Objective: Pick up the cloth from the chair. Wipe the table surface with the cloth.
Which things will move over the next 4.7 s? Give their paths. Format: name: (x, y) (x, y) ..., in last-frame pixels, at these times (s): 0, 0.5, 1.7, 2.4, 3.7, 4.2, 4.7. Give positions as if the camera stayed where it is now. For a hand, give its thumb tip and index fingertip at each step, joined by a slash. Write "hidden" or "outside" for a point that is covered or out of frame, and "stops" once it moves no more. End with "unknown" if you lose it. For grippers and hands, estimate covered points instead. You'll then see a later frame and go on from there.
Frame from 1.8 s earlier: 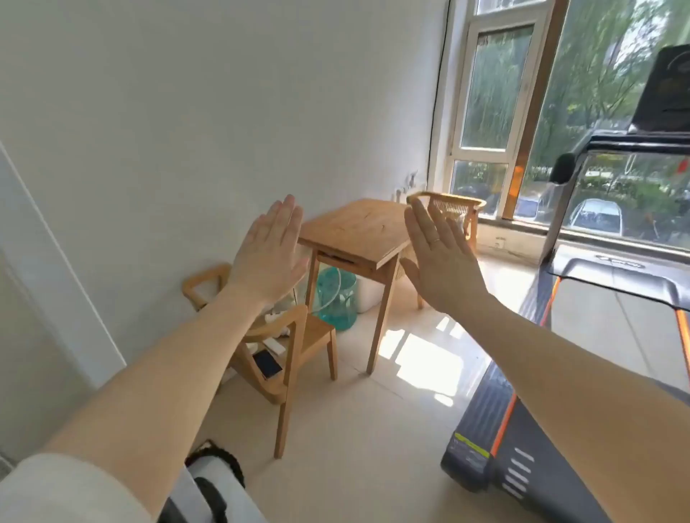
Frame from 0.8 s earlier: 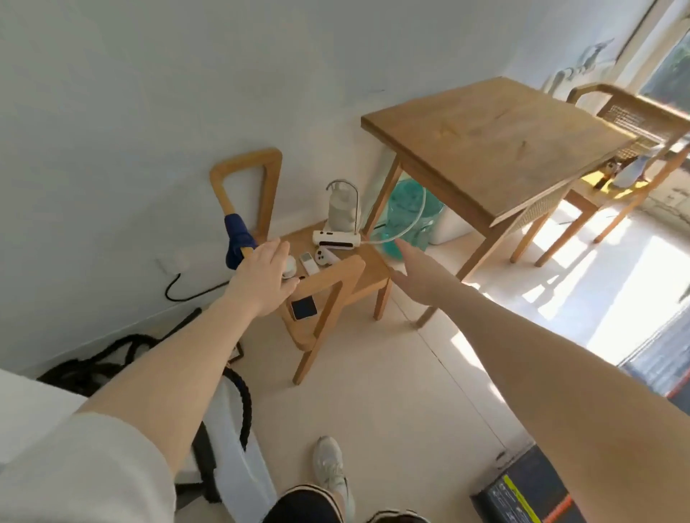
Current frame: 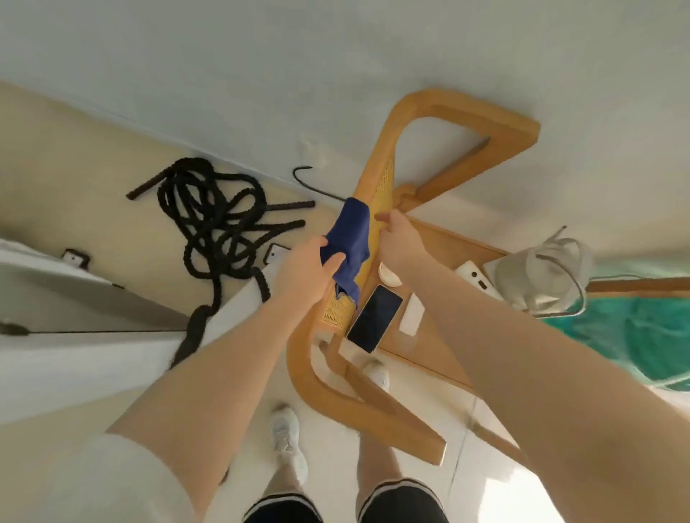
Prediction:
blue cloth: (348, 243) (360, 245) outside outside outside outside outside
left hand: (339, 253)/(324, 235) (346, 231)/(338, 256) outside outside outside outside outside
right hand: (381, 230)/(383, 216) (378, 219)/(369, 219) outside outside outside outside outside

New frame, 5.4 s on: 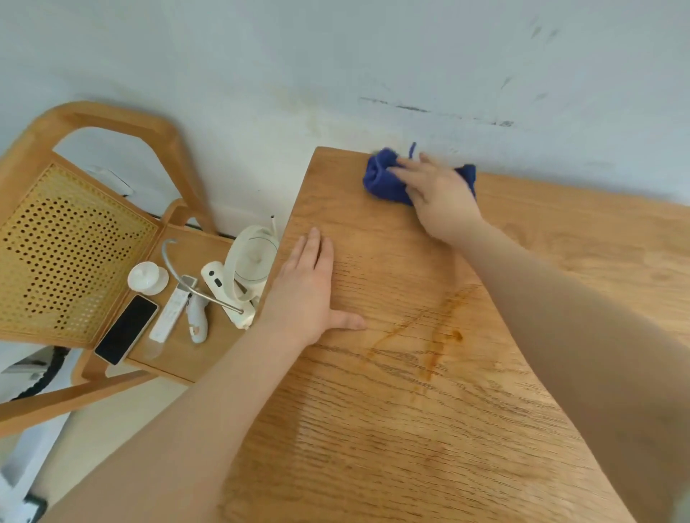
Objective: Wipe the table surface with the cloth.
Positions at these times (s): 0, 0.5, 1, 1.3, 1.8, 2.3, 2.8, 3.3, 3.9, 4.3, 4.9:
blue cloth: (414, 179) (416, 259) (448, 224) (448, 242) (473, 288) (504, 204) (506, 180) (522, 228) (545, 258) (556, 289) (614, 253)
left hand: (369, 318)/(328, 224) (372, 315)/(328, 225) (373, 313)/(351, 228) (373, 313)/(350, 226) (400, 319)/(370, 250) (480, 348)/(407, 249) (472, 344)/(405, 248) (473, 343)/(404, 246) (472, 344)/(402, 251) (483, 344)/(444, 235) (556, 342)/(496, 255)
right hand: (411, 182)/(391, 168) (422, 268)/(388, 255) (450, 235)/(418, 217) (453, 252)/(422, 239) (485, 305)/(440, 286) (503, 220)/(471, 191) (491, 185)/(477, 166) (510, 240)/(486, 222) (533, 271)/(510, 256) (537, 307)/(516, 289) (595, 263)/(572, 246)

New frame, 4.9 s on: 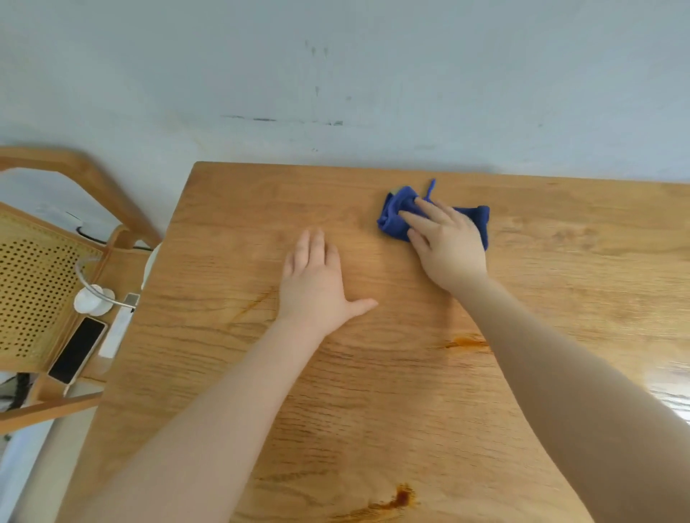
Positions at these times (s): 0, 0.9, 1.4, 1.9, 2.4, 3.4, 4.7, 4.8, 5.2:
blue cloth: (429, 219) (424, 222) (445, 247) (474, 226) (513, 189) (504, 261) (568, 257) (580, 217) (582, 244)
left hand: (377, 295)/(330, 232) (402, 304)/(339, 225) (403, 305)/(339, 227) (404, 298)/(380, 232) (457, 294)/(409, 235) (462, 299)/(434, 232) (533, 276)/(483, 228) (552, 303)/(490, 235) (555, 310)/(490, 236)
right hand: (412, 229)/(404, 218) (417, 233)/(399, 223) (436, 261)/(415, 247) (474, 240)/(448, 228) (507, 198)/(487, 177) (510, 272)/(475, 262) (579, 267)/(535, 255) (586, 226)/(550, 210) (588, 259)/(545, 244)

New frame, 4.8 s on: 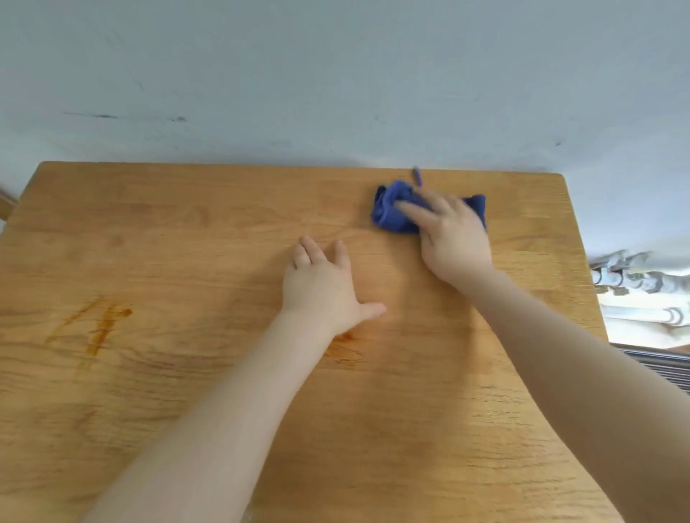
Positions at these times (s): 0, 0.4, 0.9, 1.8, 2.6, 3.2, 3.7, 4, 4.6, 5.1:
blue cloth: (425, 210) (422, 238) (457, 194) (499, 258) (542, 205) (532, 300) (538, 367) (549, 275) (523, 304) (498, 384)
left hand: (385, 301)/(335, 232) (391, 307)/(336, 234) (390, 308)/(337, 231) (465, 304)/(420, 232) (475, 323)/(419, 235) (474, 315)/(426, 244) (464, 434)/(426, 322) (474, 470)/(434, 346) (470, 462)/(435, 343) (454, 469)/(408, 353)
right hand: (427, 220)/(401, 204) (423, 254)/(394, 239) (456, 204)/(430, 188) (503, 267)/(471, 257) (546, 213)/(517, 199) (525, 320)/(501, 296) (528, 399)/(500, 363) (529, 290)/(516, 266) (516, 318)/(495, 293) (497, 401)/(466, 368)

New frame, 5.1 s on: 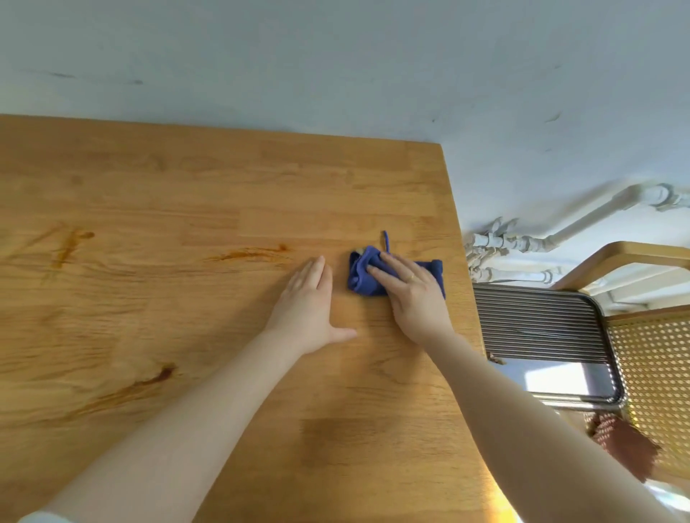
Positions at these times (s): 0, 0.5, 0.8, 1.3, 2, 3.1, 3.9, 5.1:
blue cloth: (392, 274) (353, 289) (360, 224) (320, 258) (301, 241) (248, 283) (217, 249) (175, 269)
left hand: (361, 325)/(329, 253) (287, 339)/(253, 268) (276, 340)/(206, 260) (276, 339)/(206, 264) (275, 338)/(206, 263) (185, 278)/(165, 238) (174, 308)/(129, 236) (169, 309)/(91, 240)
right hand: (391, 283)/(373, 268) (353, 304)/(330, 291) (355, 230)/(342, 212) (318, 268)/(301, 261) (296, 249)/(283, 239) (248, 301)/(227, 289) (205, 257)/(203, 248) (165, 284)/(155, 280)

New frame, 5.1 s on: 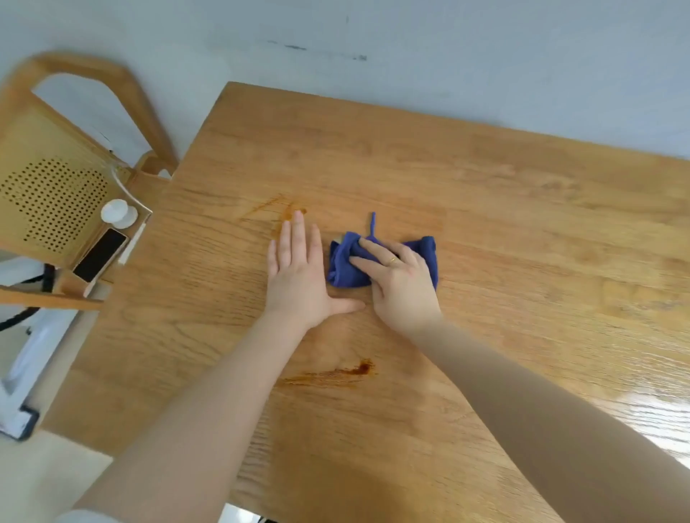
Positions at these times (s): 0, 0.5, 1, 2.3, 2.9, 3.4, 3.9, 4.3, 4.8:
blue cloth: (379, 261) (382, 191) (365, 203) (312, 177) (314, 178) (269, 248) (224, 227) (240, 163) (192, 205)
left hand: (368, 300)/(311, 217) (289, 299)/(253, 226) (259, 275)/(226, 204) (262, 277)/(222, 201) (261, 276)/(222, 199) (259, 276)/(201, 195) (183, 272)/(164, 199) (174, 259)/(160, 195) (145, 241)/(141, 189)
right hand: (375, 277)/(353, 266) (378, 205)/(359, 185) (346, 207)/(346, 195) (296, 178)/(297, 167) (307, 183)/(299, 171) (250, 271)/(243, 254) (218, 241)/(211, 229) (237, 174)/(227, 153) (182, 214)/(182, 206)

